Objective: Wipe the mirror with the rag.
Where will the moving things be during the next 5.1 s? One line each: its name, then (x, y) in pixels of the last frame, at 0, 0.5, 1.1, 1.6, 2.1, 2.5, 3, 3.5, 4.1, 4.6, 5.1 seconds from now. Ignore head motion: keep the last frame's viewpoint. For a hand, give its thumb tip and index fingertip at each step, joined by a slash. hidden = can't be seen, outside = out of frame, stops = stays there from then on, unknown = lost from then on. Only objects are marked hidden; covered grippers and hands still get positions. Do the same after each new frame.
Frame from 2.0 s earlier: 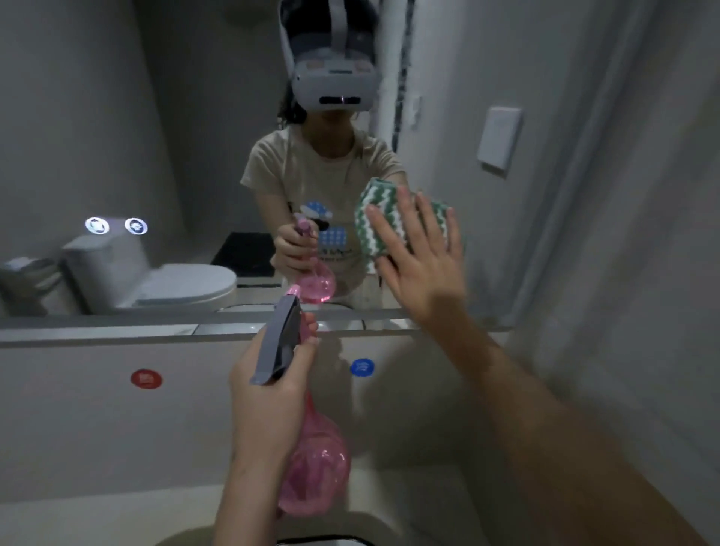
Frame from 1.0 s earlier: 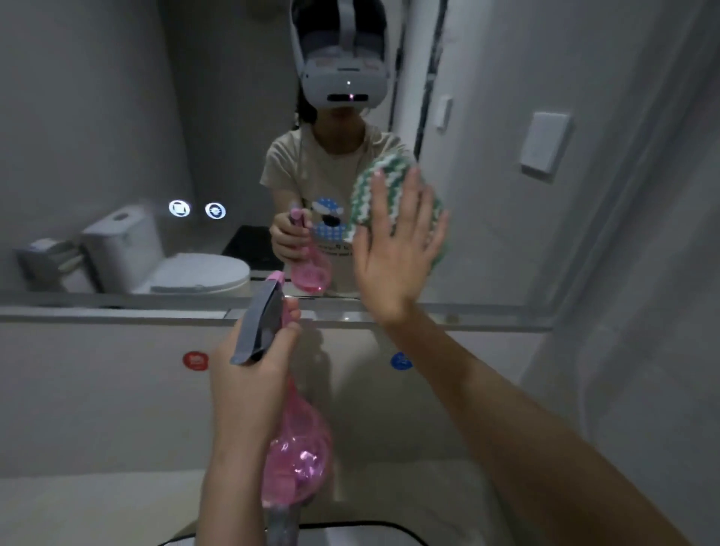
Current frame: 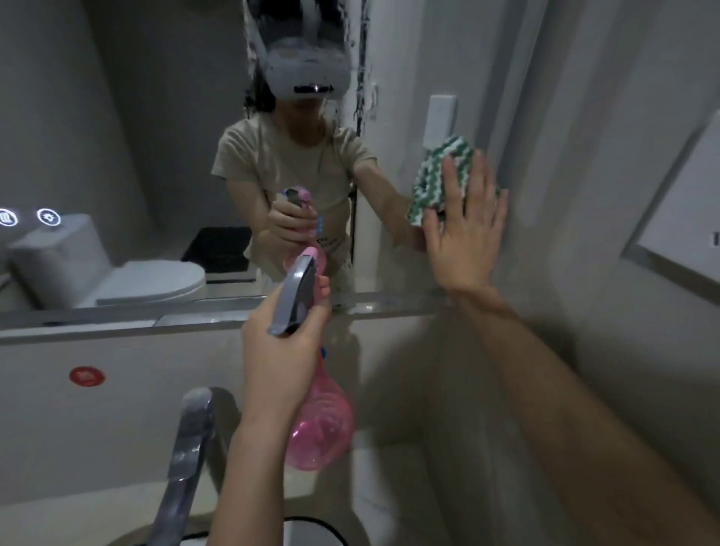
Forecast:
pink spray bottle: (319, 388) (214, 408) (124, 410) (271, 417) (123, 340) (24, 182) (255, 132) (134, 145) outside outside outside
green and white zigzag rag: (450, 184) (324, 151) (263, 134) (466, 134) (274, 70) (206, 28) (451, 19) (326, 26) outside hidden outside
left hand: (327, 292)/(316, 309) (224, 303)/(214, 316) (134, 293)/(129, 299) (271, 306)/(268, 321) (159, 224)/(134, 241) (54, 50)/(42, 30) outside outside outside unknown
right hand: (428, 204)/(450, 158) (294, 167)/(314, 111) (247, 165)/(230, 106) (444, 131)/(489, 92) (235, 78)/outside (185, 71)/outside (432, 47)/outside (283, 36)/outside outside unknown

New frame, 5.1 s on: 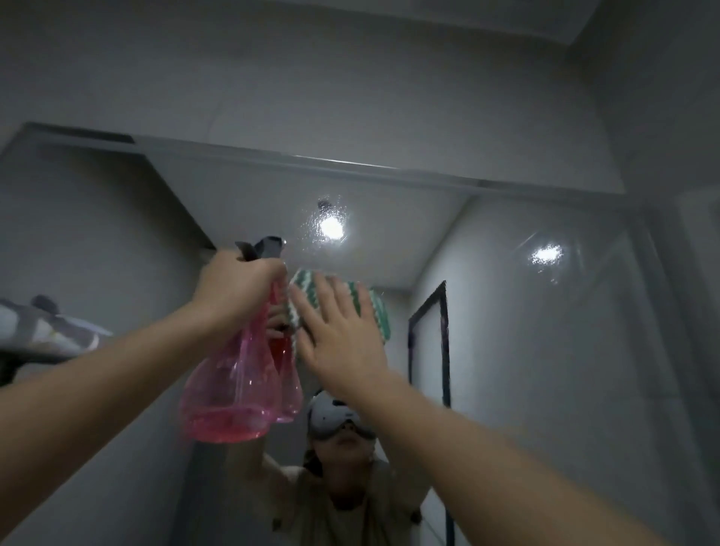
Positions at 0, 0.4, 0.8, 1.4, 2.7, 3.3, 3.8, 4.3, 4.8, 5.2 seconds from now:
pink spray bottle: (241, 360) (165, 436) (152, 292) (97, 347) (335, 315) (340, 453) (441, 336) (452, 315) (551, 535) outside
green and white zigzag rag: (335, 307) (303, 347) (362, 195) (223, 306) (451, 201) (427, 407) (547, 275) (601, 227) (635, 480) (631, 512)
left hand: (291, 276)/(286, 274) (233, 329)/(232, 337) (213, 218)/(227, 214) (157, 267)/(168, 263) (374, 246)/(376, 250) (385, 350)/(391, 349) (474, 269)/(474, 268) (490, 249)/(484, 251) (588, 438)/(563, 417) (537, 488)/(538, 487)
right hand: (299, 326)/(296, 286) (274, 381)/(269, 350) (337, 191)/(342, 162) (187, 327)/(182, 299) (429, 193)/(439, 169) (409, 443)/(384, 398) (530, 282)/(515, 247) (586, 226)/(591, 198) (605, 495)/(596, 438) (602, 523)/(591, 462)

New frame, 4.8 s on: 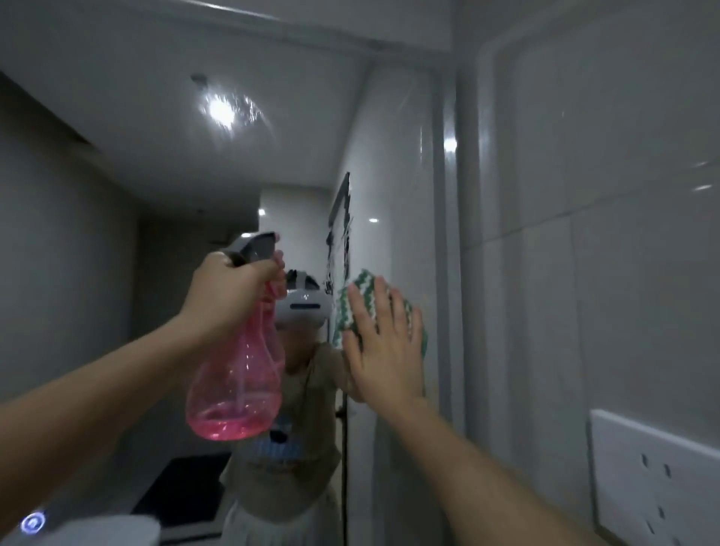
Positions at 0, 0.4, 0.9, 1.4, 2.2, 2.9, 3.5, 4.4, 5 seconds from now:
pink spray bottle: (242, 355) (227, 415) (89, 337) outside outside outside (266, 331) (178, 176) outside
green and white zigzag rag: (377, 315) (370, 339) (329, 189) (274, 454) (154, 233) (244, 474) (404, 212) (351, 58) (18, 105)
left hand: (290, 278)/(289, 265) (266, 325)/(270, 325) (138, 251)/(152, 241) (95, 501)/(118, 474) outside outside/(2, 497) (316, 246)/(321, 240) (209, 106)/(216, 98) outside
right hand: (349, 328)/(356, 287) (343, 349)/(352, 307) (302, 193)/(310, 154) (243, 489)/(240, 430) (117, 254)/(107, 206) (228, 512)/(195, 469) (396, 227)/(391, 187) (328, 50)/(338, 15) outside

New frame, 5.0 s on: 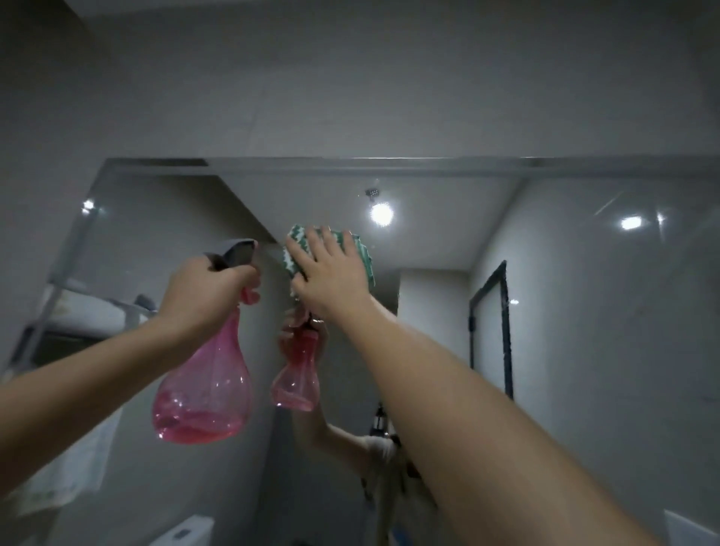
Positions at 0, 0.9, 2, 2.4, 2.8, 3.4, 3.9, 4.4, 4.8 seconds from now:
pink spray bottle: (212, 360) (477, 442) outside outside outside outside outside outside outside
green and white zigzag rag: (327, 257) (605, 301) (616, 419) outside outside outside outside outside outside
left hand: (261, 275)/(269, 272) (505, 356)/(520, 354) (513, 536)/(499, 530) outside outside outside outside outside outside
right hand: (295, 270)/(287, 232) (571, 297)/(584, 252) (586, 434)/(573, 375) outside/(528, 512) outside outside outside outside outside

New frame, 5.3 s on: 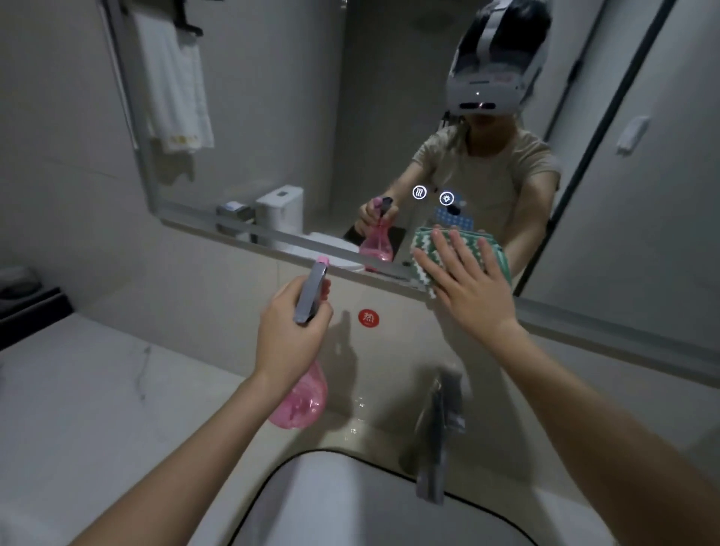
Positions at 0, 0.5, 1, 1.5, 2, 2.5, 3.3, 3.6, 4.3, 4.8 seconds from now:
pink spray bottle: (305, 379) (215, 363) (89, 294) (128, 301) (78, 291) (47, 243) outside outside outside outside
green and white zigzag rag: (457, 261) (419, 262) (258, 209) (310, 220) (271, 228) (176, 198) outside outside outside outside
left hand: (324, 299)/(330, 301) (243, 285)/(251, 284) (125, 232)/(125, 239) (165, 239)/(165, 240) (121, 229)/(106, 249) (91, 205)/(71, 204) outside outside outside outside
right hand: (434, 278)/(422, 243) (391, 274)/(388, 235) (240, 226)/(227, 191) (290, 235)/(280, 200) (250, 239)/(253, 204) (164, 209)/(148, 179) outside outside outside outside

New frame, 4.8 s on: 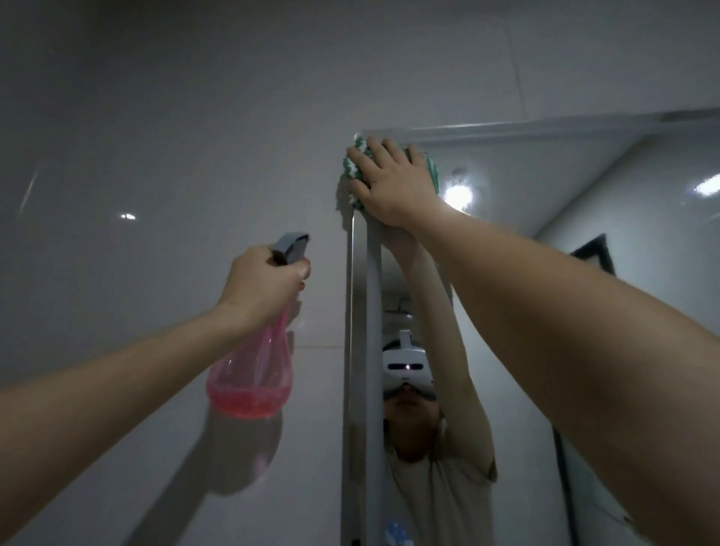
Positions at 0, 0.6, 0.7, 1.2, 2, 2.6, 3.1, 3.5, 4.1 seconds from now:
pink spray bottle: (259, 346) outside outside outside outside (412, 275) (478, 355) outside outside
green and white zigzag rag: (388, 172) (390, 459) (391, 511) outside (531, 364) (508, 153) (558, 185) (602, 416) outside
left hand: (301, 263)/(305, 266) (262, 525)/(270, 528) outside outside (422, 405)/(447, 406) (443, 201)/(448, 209) (528, 273)/(509, 280) (638, 524)/(576, 501) outside
right hand: (351, 175)/(351, 143) (342, 496)/(328, 432) outside/(328, 485) outside (504, 388)/(475, 338) (478, 157)/(477, 122) (527, 192)/(528, 154) (562, 444)/(547, 381) outside

